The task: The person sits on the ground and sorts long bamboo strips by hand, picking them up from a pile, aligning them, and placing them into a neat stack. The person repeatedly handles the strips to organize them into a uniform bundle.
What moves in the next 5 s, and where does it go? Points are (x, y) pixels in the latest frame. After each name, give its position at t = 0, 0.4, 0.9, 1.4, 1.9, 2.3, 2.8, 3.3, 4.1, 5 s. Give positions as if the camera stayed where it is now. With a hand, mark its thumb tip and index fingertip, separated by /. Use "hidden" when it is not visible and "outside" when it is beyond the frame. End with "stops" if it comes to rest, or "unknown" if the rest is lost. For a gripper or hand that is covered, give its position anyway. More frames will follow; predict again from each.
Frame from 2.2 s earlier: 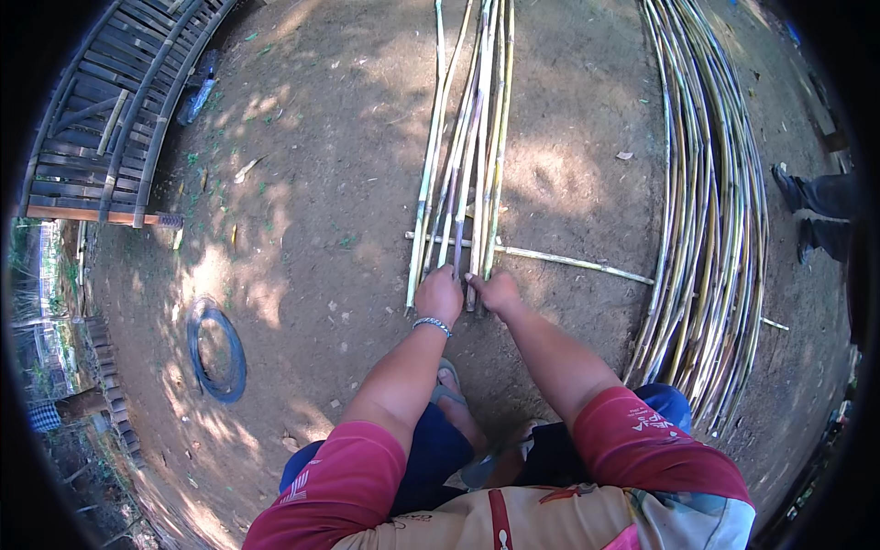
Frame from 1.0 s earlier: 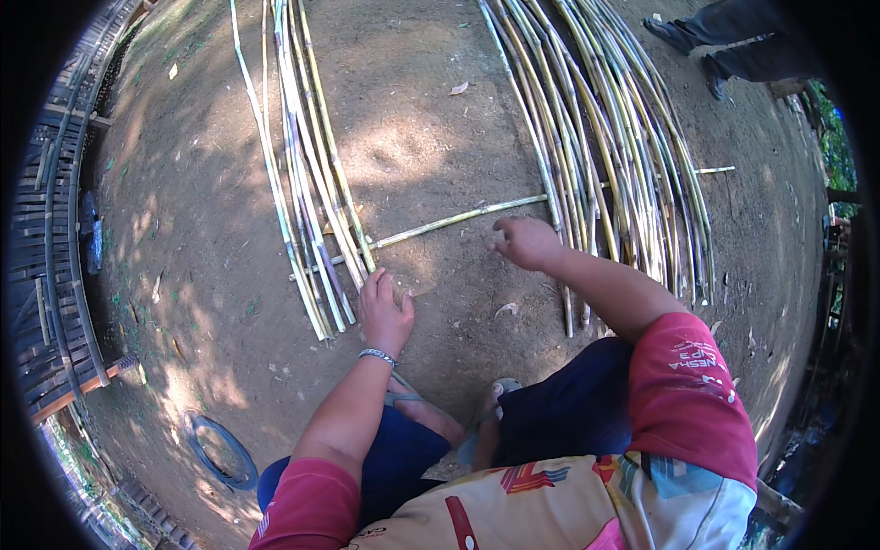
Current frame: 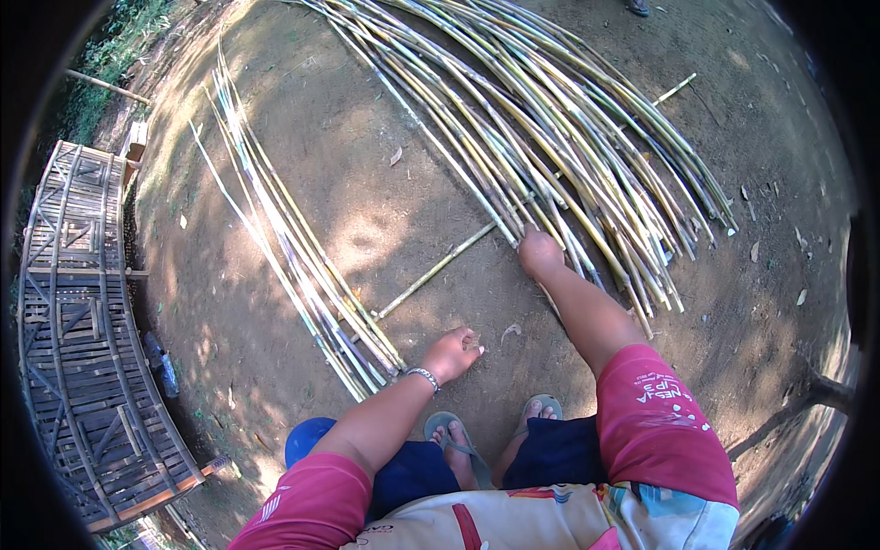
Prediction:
bunch of long bamboo strips: (447, 151) (439, 159) (433, 178) (413, 183) (417, 189) (410, 194) (402, 178) (407, 194) (405, 179) (376, 187)
left hand: (482, 350)/(470, 336) (508, 313)/(495, 304) (511, 298)/(517, 302) (490, 308)/(495, 307) (487, 311)/(490, 311) (478, 315)/(482, 315) (479, 315)/(483, 315) (478, 320)/(481, 319) (484, 307)/(492, 305) (462, 309)/(464, 297)
right hand: (527, 242)/(530, 234) (539, 295)/(544, 282) (513, 329)/(522, 311) (544, 245)/(551, 223) (550, 230)/(548, 224) (556, 220)/(559, 200) (547, 201)/(555, 194) (537, 218)/(545, 202) (480, 265)/(481, 247) (489, 281)/(486, 284)

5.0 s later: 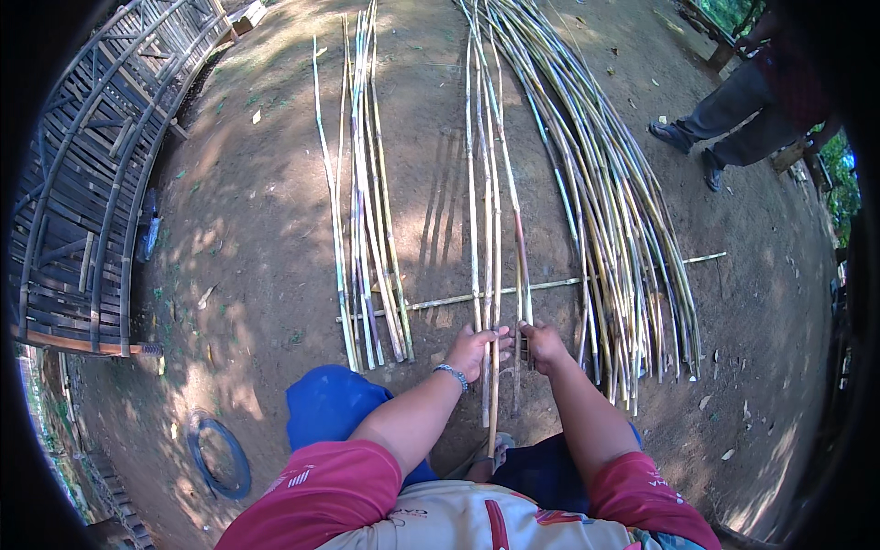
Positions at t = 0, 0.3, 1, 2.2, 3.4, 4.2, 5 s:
bunch of long bamboo strips: (492, 213) (490, 213) (498, 241) (499, 243) (448, 188) (451, 191) (422, 150)
left hand: (494, 333)/(497, 326) (496, 342)/(507, 344) (499, 337)/(507, 335) (493, 349)/(508, 349) (480, 326)/(488, 315) (489, 328)/(495, 323) (457, 311)/(455, 304)
right hand: (519, 323)/(514, 325) (516, 353)/(507, 351) (504, 365)/(522, 342) (500, 366)/(494, 356) (461, 371)/(460, 344) (472, 344)/(465, 354) (451, 338)/(438, 333)

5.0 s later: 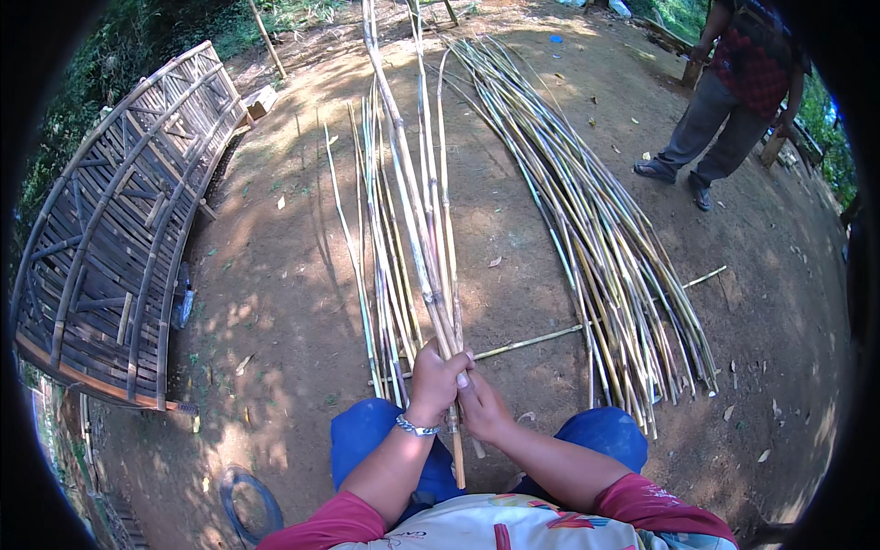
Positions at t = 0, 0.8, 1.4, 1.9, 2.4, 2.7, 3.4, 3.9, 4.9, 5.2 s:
bunch of long bamboo strips: (426, 234) (401, 243) (387, 232) (427, 226) (452, 244) (447, 247) (427, 251) (427, 253) (439, 262) (438, 259)
left hand: (465, 356)/(465, 351) (449, 361)/(447, 356) (433, 339)/(431, 334) (460, 312)/(459, 310) (483, 330)/(485, 333) (477, 334)/(480, 338) (463, 332)/(462, 336) (447, 337)/(454, 340) (463, 355)/(463, 357) (461, 356)/(461, 358)
right hand: (462, 377)/(454, 376) (440, 390)/(442, 378) (428, 363)/(426, 355) (452, 331)/(459, 322) (475, 349)/(490, 337) (476, 358)/(486, 350) (465, 358)/(469, 357) (463, 369)/(467, 366) stops

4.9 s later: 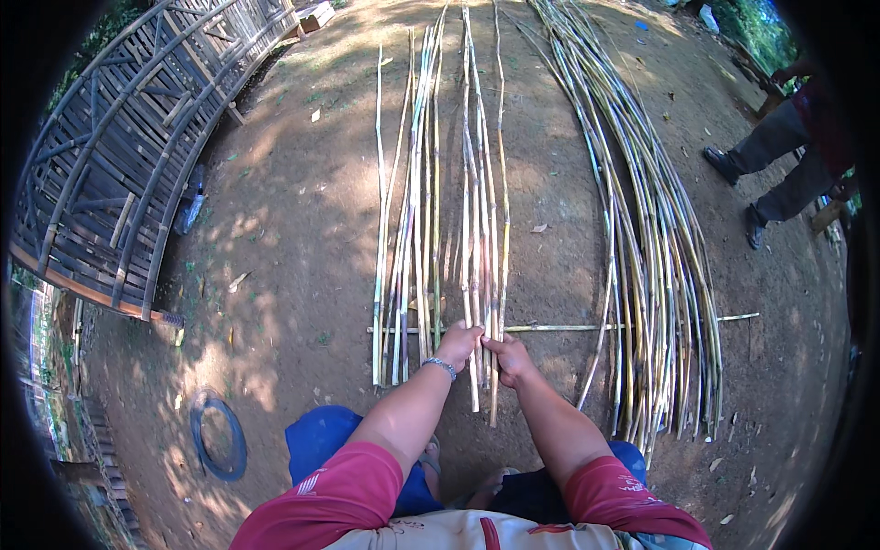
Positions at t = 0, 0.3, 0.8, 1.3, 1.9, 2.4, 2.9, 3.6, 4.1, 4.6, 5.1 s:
left hand: (483, 326)/(481, 327) (480, 327)/(479, 328) (477, 325)/(482, 330) (472, 321)/(474, 329) (466, 321)/(467, 339) (471, 324)/(475, 340) (466, 324)/(471, 339) (472, 321)/(476, 338) (461, 318)/(465, 335) (462, 311)/(463, 329) (471, 306)/(472, 322)
right hand: (483, 339)/(482, 333) (480, 340)/(479, 334) (479, 340)/(478, 333) (477, 346)/(478, 342) (478, 333)/(488, 342) (488, 321)/(497, 326) (488, 328)/(505, 326) (484, 330)/(484, 333) (487, 321)/(494, 330) stops

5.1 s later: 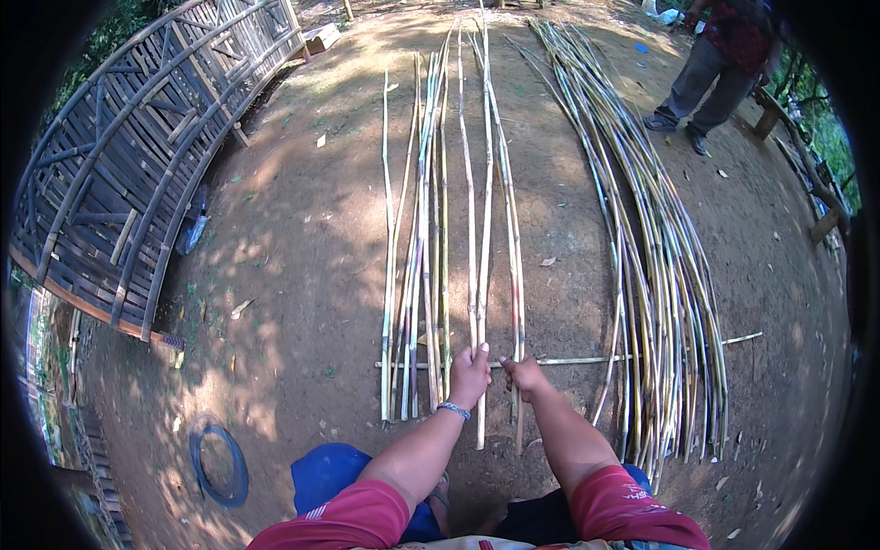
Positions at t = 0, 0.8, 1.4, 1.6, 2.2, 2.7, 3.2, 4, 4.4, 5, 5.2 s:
bunch of long bamboo strips: (491, 236) (488, 234) (482, 232) (474, 235) (476, 264) (474, 276) (476, 277) (476, 281) stops
left hand: (485, 343)/(485, 359) (473, 320)/(479, 335) (470, 321)/(472, 336) (467, 312)/(470, 323) (465, 348)/(458, 335) (459, 373)/(457, 369) (459, 397)/(448, 400) (454, 404)/(440, 401) (453, 406)/(435, 408) (474, 416)/(477, 425) (473, 418)/(478, 424)
right hand: (499, 359)/(507, 367) (498, 362)/(506, 368) (499, 366)/(509, 366) (495, 368)/(502, 366) (479, 364)/(482, 361) (466, 374)/(473, 360) (464, 372)/(466, 370) (471, 376)/(473, 365) (470, 397)/(477, 386) (480, 375)/(490, 382) (481, 364)/(493, 372)

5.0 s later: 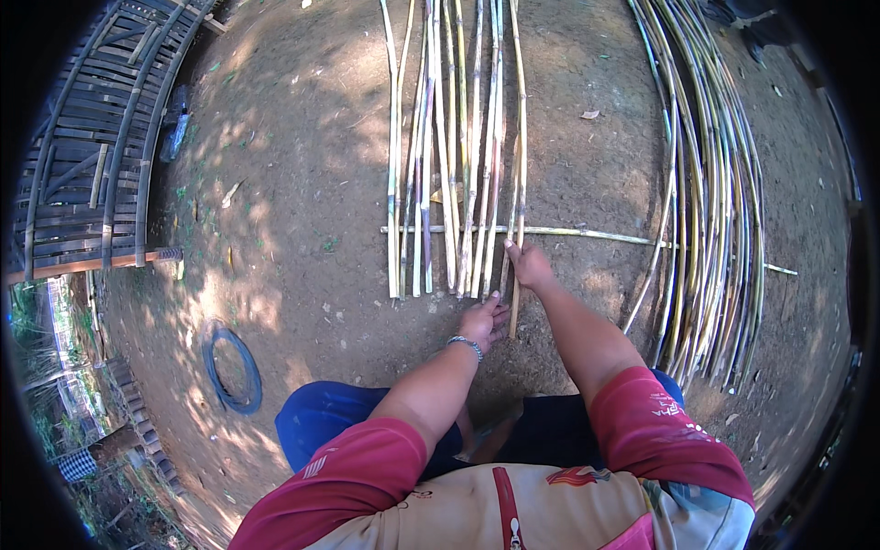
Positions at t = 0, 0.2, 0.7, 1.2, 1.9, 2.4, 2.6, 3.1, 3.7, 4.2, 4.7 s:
bunch of long bamboo strips: (496, 124) (495, 124) (499, 120) (494, 118) (496, 116) (496, 108) (494, 103) (503, 75) stops
left hand: (497, 293)/(500, 302) (496, 294)/(500, 301) (490, 290)/(492, 295) (448, 289)/(457, 294) (472, 284)/(476, 290) (476, 285)/(476, 293) (473, 290)/(460, 304) (528, 287)/(519, 291) (640, 316)/(632, 329) (574, 263)/(569, 268) (518, 335)/(511, 321)
right hand: (506, 242)/(516, 251) (507, 229)/(520, 239) (501, 256)/(502, 257) (490, 262)/(493, 256) (483, 264)/(491, 261) (487, 262)/(490, 266) (507, 257)/(516, 258) (540, 227)/(544, 225) (683, 227)/(676, 220) (682, 404)/(677, 402) (662, 373)/(671, 365)

